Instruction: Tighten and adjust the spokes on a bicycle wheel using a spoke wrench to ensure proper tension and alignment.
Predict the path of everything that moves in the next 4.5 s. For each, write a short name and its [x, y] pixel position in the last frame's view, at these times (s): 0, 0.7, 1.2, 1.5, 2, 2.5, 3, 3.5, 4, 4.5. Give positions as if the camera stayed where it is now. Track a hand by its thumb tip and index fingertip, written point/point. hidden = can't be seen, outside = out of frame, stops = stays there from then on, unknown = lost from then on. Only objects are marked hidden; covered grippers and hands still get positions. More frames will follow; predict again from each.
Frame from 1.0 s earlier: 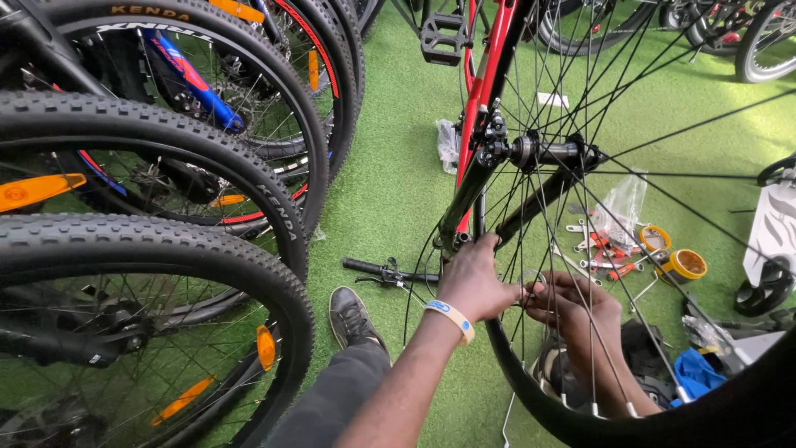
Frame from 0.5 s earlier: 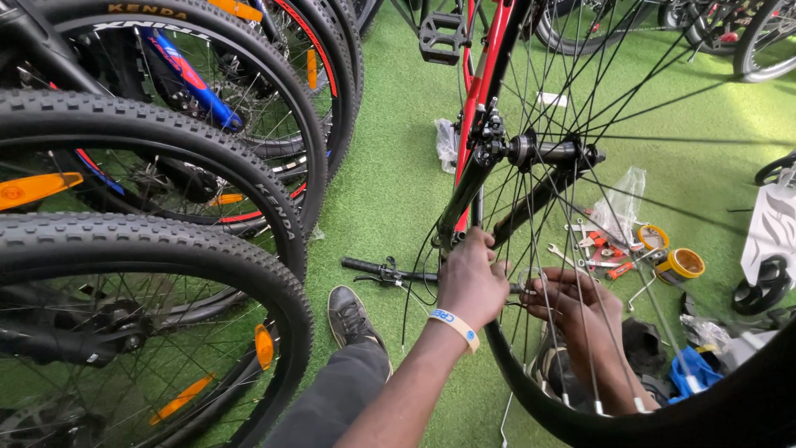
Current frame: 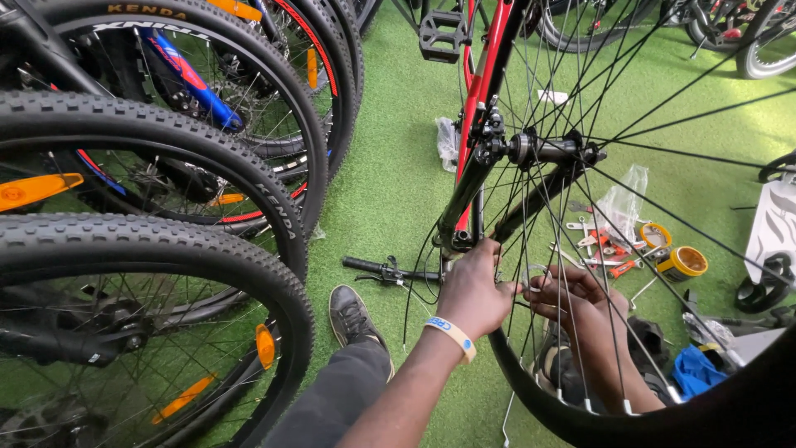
small metal spoke wrench: [530, 287] [518, 293] [502, 298] [502, 302] [503, 303] [500, 306] [506, 297] [517, 296] [507, 301] [502, 299]
left hand: [514, 288]/[497, 246] [494, 285]/[500, 267] [495, 315]/[497, 295] [493, 311]/[499, 299] [492, 319]/[497, 306] [482, 319]/[488, 313] [500, 304]/[499, 298] [514, 303]/[514, 310] [492, 312]/[498, 296] [498, 319]/[494, 297]
right hand: [541, 283]/[545, 273] [528, 296]/[527, 286] [504, 316]/[513, 298] [504, 316]/[509, 299] [506, 319]/[506, 301] [512, 308]/[501, 296] [504, 302]/[500, 292] [507, 292]/[519, 282] [519, 316]/[515, 298] [509, 328]/[514, 306]

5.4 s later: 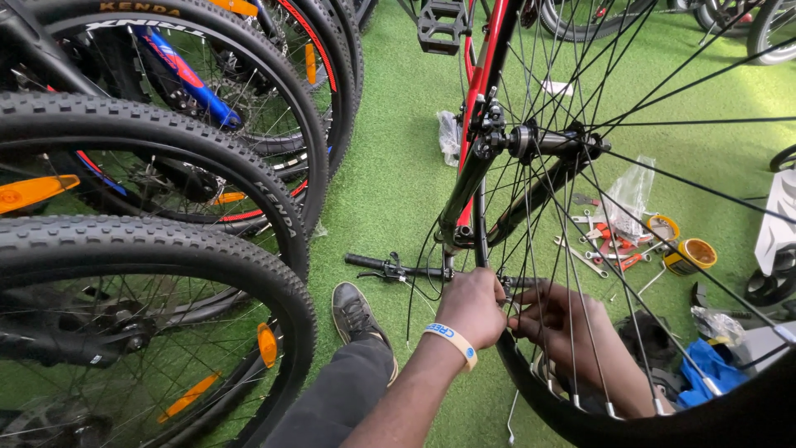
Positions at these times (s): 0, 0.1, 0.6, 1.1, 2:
black spoked bicycle wheel without tire: [555, 144] [554, 143] [549, 145] [555, 144] [672, 119]
small metal spoke wrench: [507, 300] [508, 299] [503, 304] [515, 284] hidden
left hand: [503, 318]/[501, 302] [503, 317]/[508, 302] [490, 316]/[496, 309] [506, 286]/[500, 257] [356, 159]/[383, 100]
right hand: [511, 329]/[521, 310] [512, 328]/[517, 310] [514, 306]/[504, 301] [528, 277]/[534, 266] [589, 254]/[596, 240]

